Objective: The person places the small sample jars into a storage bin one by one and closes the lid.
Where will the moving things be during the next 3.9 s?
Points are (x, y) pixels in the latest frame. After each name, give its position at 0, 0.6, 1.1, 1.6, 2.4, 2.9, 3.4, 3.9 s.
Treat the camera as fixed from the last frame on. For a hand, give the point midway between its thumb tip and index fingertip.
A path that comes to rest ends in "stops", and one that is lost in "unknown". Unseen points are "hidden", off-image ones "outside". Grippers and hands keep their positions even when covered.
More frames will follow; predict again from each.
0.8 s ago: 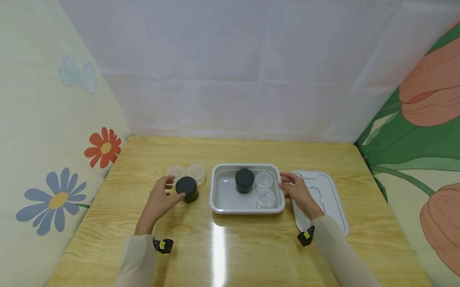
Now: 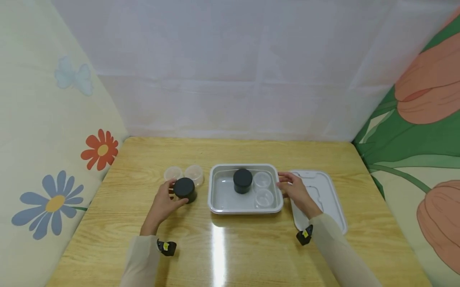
small jar with black lid: (185, 190) (184, 189) (184, 186) (185, 182) (196, 175) (200, 173) (209, 171) (224, 177)
left hand: (174, 189) (175, 188) (175, 185) (176, 181) (187, 175) (191, 173) (201, 170) (216, 175)

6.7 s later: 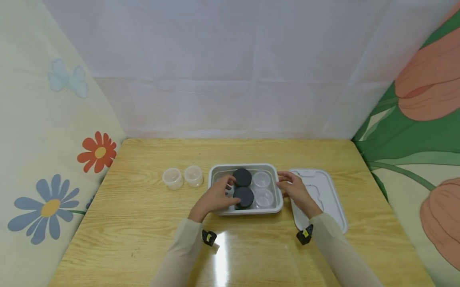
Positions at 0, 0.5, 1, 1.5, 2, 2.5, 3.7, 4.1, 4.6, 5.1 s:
small clear plastic jar: (172, 179) (172, 179) (172, 179) (172, 179) (172, 179) (171, 178) (169, 172) (171, 169) (177, 163) (186, 162)
left hand: (231, 191) (209, 179) (180, 177) (164, 172) (160, 172) (164, 173) (163, 170) (165, 167) (172, 161) (182, 160)

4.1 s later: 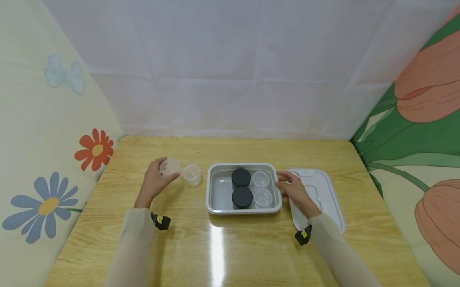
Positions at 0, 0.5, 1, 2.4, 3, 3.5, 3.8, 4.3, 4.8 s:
small clear plastic jar: (170, 168) (176, 162) (186, 161) (217, 167) (218, 171) (219, 173) (220, 174) (221, 176) (223, 181)
left hand: (164, 166) (171, 160) (181, 159) (212, 166) (213, 170) (214, 171) (214, 173) (215, 175) (215, 177)

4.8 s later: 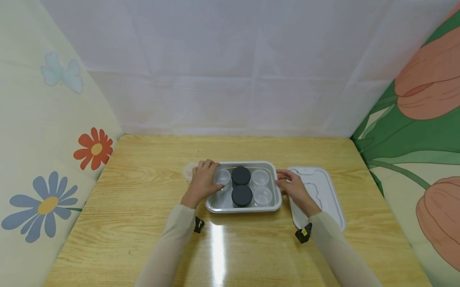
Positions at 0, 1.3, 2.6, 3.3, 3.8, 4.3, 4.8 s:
small clear plastic jar: (189, 171) (189, 171) (192, 172) (191, 169) (193, 163) (201, 163) (213, 171)
left hand: (214, 175) (193, 166) (187, 170) (186, 168) (189, 162) (198, 162) (208, 170)

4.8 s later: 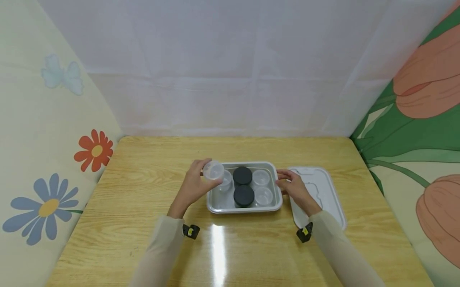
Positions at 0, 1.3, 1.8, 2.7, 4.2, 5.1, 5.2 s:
small clear plastic jar: (213, 171) (224, 190) (224, 190) (223, 198) stops
left hand: (208, 170) (220, 189) (220, 189) (217, 189) (198, 205) (232, 224) (240, 228)
right hand: (268, 176) (268, 176) (269, 176) (268, 177) (291, 169) (305, 166) (305, 167)

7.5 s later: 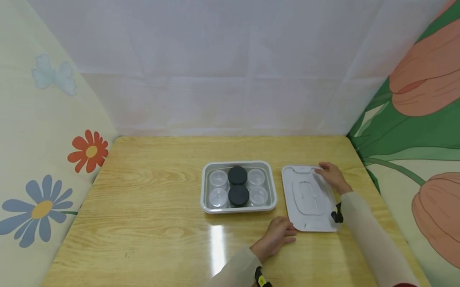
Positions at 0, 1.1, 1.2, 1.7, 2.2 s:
white storage bin lid: (310, 199) (314, 184) (313, 184) (297, 177) (273, 174)
left hand: (285, 223) (281, 207) (278, 205) (257, 194) (227, 183)
right hand: (311, 166) (326, 148) (326, 148) (318, 146) (303, 150)

